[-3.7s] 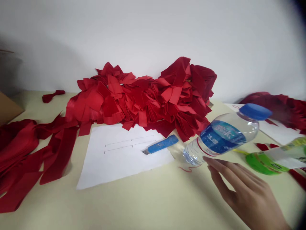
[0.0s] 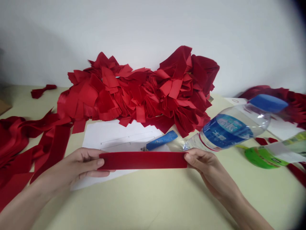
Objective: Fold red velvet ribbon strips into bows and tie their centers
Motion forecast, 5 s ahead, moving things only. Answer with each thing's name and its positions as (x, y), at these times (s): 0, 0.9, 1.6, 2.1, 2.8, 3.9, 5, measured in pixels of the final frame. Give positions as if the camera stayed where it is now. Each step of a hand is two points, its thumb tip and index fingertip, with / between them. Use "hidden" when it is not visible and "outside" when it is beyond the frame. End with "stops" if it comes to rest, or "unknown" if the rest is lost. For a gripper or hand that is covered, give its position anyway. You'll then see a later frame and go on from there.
red velvet ribbon strip: (142, 160) (144, 166) (143, 186) (136, 177) (151, 178) (134, 179) (133, 178)
left hand: (108, 159)/(110, 157) (114, 167)/(123, 160) (138, 196)/(123, 194) (82, 168)/(90, 162) (123, 181)/(131, 184) (125, 181)/(134, 181) (124, 180)/(131, 180)
right hand: (184, 154)/(184, 160) (181, 160)/(185, 169) (147, 189)/(149, 189) (192, 174)/(190, 175) (174, 173)/(173, 178) (141, 173)/(139, 175) (137, 187)/(135, 186)

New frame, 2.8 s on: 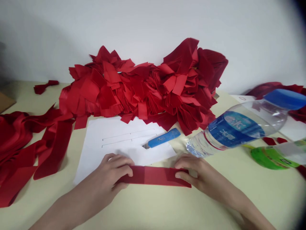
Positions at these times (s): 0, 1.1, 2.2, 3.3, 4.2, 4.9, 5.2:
red velvet ribbon strip: (153, 176) (136, 176) (134, 175) (136, 175) (133, 157) (130, 152) (129, 157)
blue utility knife: (163, 139) (163, 139) (163, 139) (163, 139) (165, 137) (169, 135) (169, 135)
left hand: (124, 178)/(132, 181) (126, 178)/(135, 178) (126, 177)/(133, 177) (129, 165)/(133, 173) (124, 149)/(121, 154) (130, 146)/(129, 147) (131, 149)/(130, 152)
right hand: (176, 172)/(175, 176) (143, 170)/(140, 172) (138, 184)/(136, 183) (140, 188)/(140, 191) (168, 138)/(166, 133) (139, 152)/(135, 146) (137, 160)/(135, 159)

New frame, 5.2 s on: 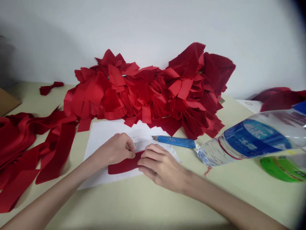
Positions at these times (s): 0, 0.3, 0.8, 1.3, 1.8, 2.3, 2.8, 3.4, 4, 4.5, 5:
red velvet ribbon strip: (132, 163) (133, 163) (133, 162) (134, 162) (136, 161) (138, 161) (138, 163) (134, 151) (135, 149) (138, 149) (141, 148)
blue utility knife: (175, 141) (175, 141) (175, 141) (175, 141) (175, 141) (175, 141) (172, 131) (179, 137) stops
left hand: (134, 155)/(133, 158) (134, 154)/(131, 157) (124, 151)/(124, 152) (133, 153)/(135, 159) (133, 154)/(135, 159) (134, 153)/(133, 159) (132, 155)/(129, 163) (134, 146)/(132, 147) (136, 145)/(134, 146) (137, 143)/(135, 146) (136, 140)/(135, 147)
right hand: (141, 167)/(138, 166) (141, 166)/(141, 169) (142, 166)/(141, 170) (144, 166)/(139, 169) (148, 166)/(146, 171) (151, 164)/(147, 163) (170, 132)/(168, 128) (161, 140)/(159, 138) (160, 139)/(159, 141) (160, 142)/(159, 142) (151, 142)/(148, 138)

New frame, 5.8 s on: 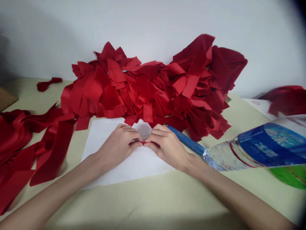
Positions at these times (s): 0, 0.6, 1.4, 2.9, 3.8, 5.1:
red velvet ribbon strip: (142, 143) (145, 135) (142, 150) (137, 158) stops
left hand: (143, 141)/(142, 146) (135, 139)/(141, 141) (137, 152)/(139, 160) (135, 156)/(133, 155) (127, 161)/(130, 169) (136, 157)/(133, 164)
right hand: (145, 143)/(146, 146) (171, 131)/(163, 127) (146, 154)/(145, 158) (143, 156)/(144, 152) (145, 161)/(144, 161) (141, 156)/(144, 158)

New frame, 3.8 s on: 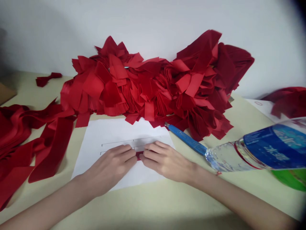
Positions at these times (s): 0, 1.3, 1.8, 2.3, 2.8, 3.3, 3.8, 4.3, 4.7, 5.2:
red velvet ribbon strip: (139, 156) (138, 157) (136, 160) (137, 162) (138, 164) (137, 164) (138, 161) (138, 163) (134, 162) (136, 169)
left hand: (128, 160)/(130, 168) (137, 156)/(134, 163) (134, 155)/(135, 162) unknown
right hand: (146, 160)/(145, 160) (142, 155)/(145, 156) (142, 158)/(139, 158) (142, 160)/(141, 161) (143, 165)/(145, 167) (146, 168)/(143, 166) (140, 164)/(143, 161) (141, 162)/(144, 160) (236, 190)/(218, 177) (226, 185)/(214, 179)

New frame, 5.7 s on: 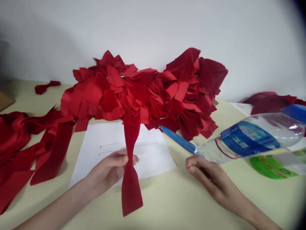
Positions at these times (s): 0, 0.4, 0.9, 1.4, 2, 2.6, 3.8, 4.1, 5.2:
red velvet ribbon strip: (130, 161) (124, 155) (129, 150) (130, 156) (128, 155) (130, 153) (132, 159) (132, 158) (130, 160)
clear water bottle with blue label: (251, 139) (248, 148) (239, 148) (235, 146) stops
left hand: (131, 156)/(131, 161) (125, 151)/(131, 149) (129, 146)/(134, 145) (132, 152)/(135, 152) (128, 151)/(131, 148) (132, 152)/(134, 152) (135, 158)/(134, 157) (133, 156)/(133, 156) (131, 159)/(134, 162)
right hand: (190, 168)/(188, 172) (137, 145)/(141, 140) (134, 143)/(141, 139) (134, 151)/(129, 142) (137, 146)/(137, 152) (131, 152)/(130, 156) (136, 156)/(139, 159) stops

